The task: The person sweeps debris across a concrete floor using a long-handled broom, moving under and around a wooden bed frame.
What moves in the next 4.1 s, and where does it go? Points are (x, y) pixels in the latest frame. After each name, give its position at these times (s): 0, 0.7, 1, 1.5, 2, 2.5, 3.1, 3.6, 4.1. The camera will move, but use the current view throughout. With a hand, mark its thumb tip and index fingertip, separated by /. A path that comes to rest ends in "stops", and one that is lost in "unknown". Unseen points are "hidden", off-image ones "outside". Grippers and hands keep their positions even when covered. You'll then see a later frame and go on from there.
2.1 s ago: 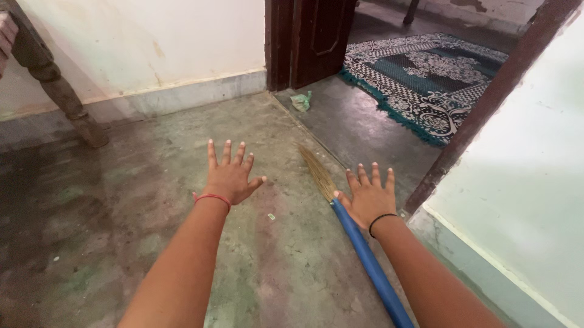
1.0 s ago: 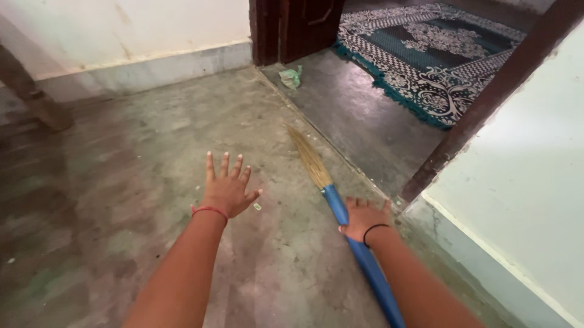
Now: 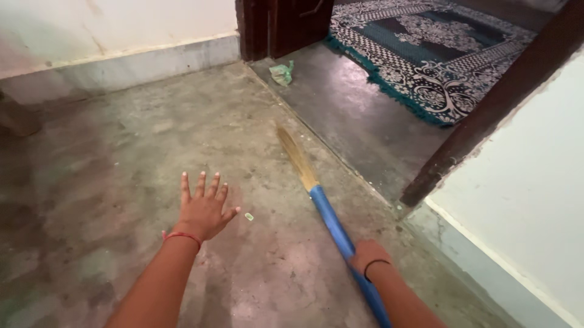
grass broom with blue handle: (332, 222) (311, 222) (308, 203) (262, 167) (307, 157) (381, 209) (351, 160) (282, 220) (332, 218)
left hand: (236, 208)/(224, 182) (238, 210)/(227, 184) (241, 205)/(229, 179) (294, 171)/(262, 170) (263, 154)/(232, 152) (236, 150)/(209, 160) (237, 145)/(221, 148) (248, 155)/(230, 164) (235, 145)/(214, 152)
right hand: (352, 258)/(360, 252) (330, 271)/(347, 257) (322, 239)/(341, 237) (284, 226)/(301, 195) (333, 230)/(342, 210) (383, 255)/(399, 216) (363, 225)/(380, 208) (311, 277)/(308, 231) (340, 271)/(355, 232)

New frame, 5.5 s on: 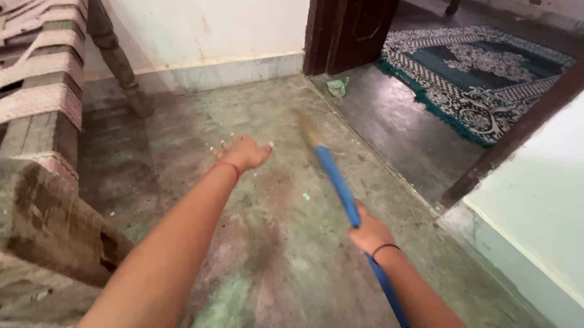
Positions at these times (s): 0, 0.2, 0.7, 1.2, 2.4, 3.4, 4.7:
grass broom with blue handle: (339, 182) (345, 201) (319, 168) (281, 170) (361, 166) (378, 122) (333, 116)
crumpled green plastic bag: (338, 87) (338, 87) (338, 87) (338, 87) (338, 87) (335, 79) (272, 87)
left hand: (272, 146)/(245, 137) (259, 160)/(237, 145) (247, 164)/(226, 148) (271, 168)/(246, 160) (317, 191)/(308, 172) (286, 196)/(273, 179) (242, 207)/(247, 198)
right hand: (353, 230)/(356, 201) (352, 248)/(362, 218) (327, 223)/(337, 191) (308, 229)/(308, 195) (355, 198)/(369, 185) (390, 174)/(398, 162) (390, 166)/(382, 138)

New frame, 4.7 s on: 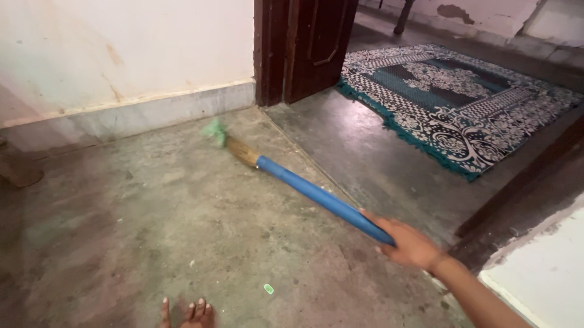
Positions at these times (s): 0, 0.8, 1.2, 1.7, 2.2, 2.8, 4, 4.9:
grass broom with blue handle: (294, 180) (243, 181) (251, 199) (156, 226) (179, 273) (190, 298) (368, 245) outside
crumpled green plastic bag: (215, 132) (184, 151) (107, 203) (99, 210) (56, 276) (73, 262) (143, 243) (169, 293)
left hand: (179, 310)/(185, 295) outside/(198, 314) (181, 310)/(179, 310) (103, 300)/(44, 302) (65, 302)/outside (70, 279)/(50, 279) (122, 275)/(117, 264) outside/(147, 327)
right hand: (382, 251)/(365, 209) (333, 223)/(303, 199) (383, 253)/(351, 220) (261, 262)/(225, 235) (343, 293)/(301, 268) outside/(307, 300) outside/(437, 303) outside

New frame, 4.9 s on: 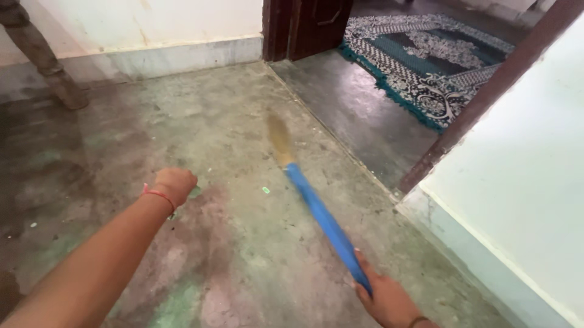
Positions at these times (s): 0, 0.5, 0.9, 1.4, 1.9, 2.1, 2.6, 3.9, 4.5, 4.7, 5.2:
grass broom with blue handle: (311, 200) (353, 193) (273, 176) (348, 187) (297, 189) (336, 154) (354, 178) (270, 155) (230, 178) (346, 186) (231, 271)
crumpled green plastic bag: (193, 191) (186, 217) (211, 204) (172, 207) (184, 214) (189, 212) (206, 213) hidden hidden hidden hidden
left hand: (180, 190)/(186, 189) (189, 192)/(189, 192) (210, 180)/(210, 181) (171, 180)/(173, 181) (182, 188)/(188, 188) (190, 186)/(195, 185) (209, 187)/(212, 186) (98, 273)/(106, 260) (92, 279)/(104, 261) (112, 282)/(123, 265) (183, 297)/(184, 286)
right hand: (358, 286)/(363, 244) (374, 275)/(386, 244) (328, 254)/(333, 215) (381, 257)/(394, 244) (336, 243)/(338, 221) (367, 222)/(371, 196) (402, 244)/(400, 206) (299, 202)/(296, 172) (287, 230)/(281, 194) (356, 224)/(363, 199) (293, 327)/(279, 276)

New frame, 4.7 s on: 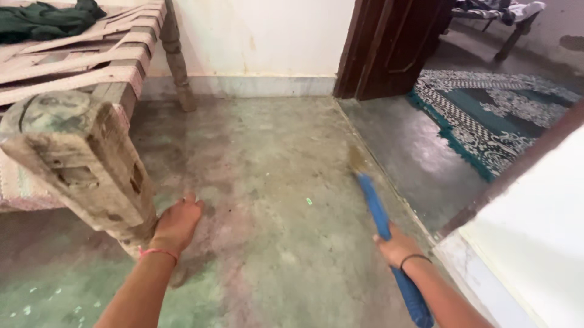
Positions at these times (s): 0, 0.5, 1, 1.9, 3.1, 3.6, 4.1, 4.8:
grass broom with blue handle: (374, 202) (264, 231) (386, 263) (351, 255) (231, 219) (323, 214) (241, 204) (241, 239)
left hand: (186, 219)/(195, 211) (225, 251)/(228, 244) (196, 253)/(197, 249) (182, 264)/(187, 257) (176, 274)/(180, 268) (190, 266)/(191, 263) (179, 273)/(180, 270) (187, 271)/(185, 270)
right hand: (376, 236)/(388, 219) (299, 289)/(298, 248) outside/(410, 300) outside/(375, 290) (282, 278)/(274, 235) (336, 267)/(344, 237) (294, 271)/(291, 231) (308, 309)/(298, 264)

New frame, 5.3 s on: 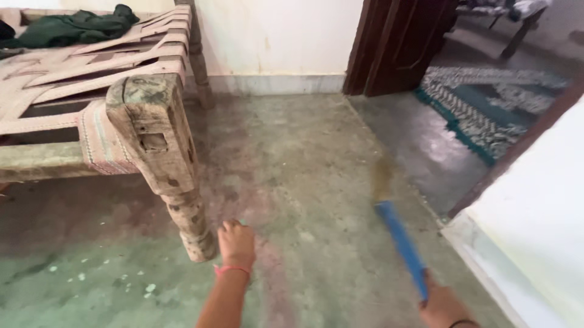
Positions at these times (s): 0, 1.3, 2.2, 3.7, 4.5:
grass broom with blue handle: (397, 231) outside (380, 323) outside (140, 264)
left hand: (246, 237)/(241, 234) (266, 280)/(267, 270) (217, 316)/(219, 303) outside outside
right hand: (427, 301)/(435, 266) outside outside outside (125, 308)/(142, 289)

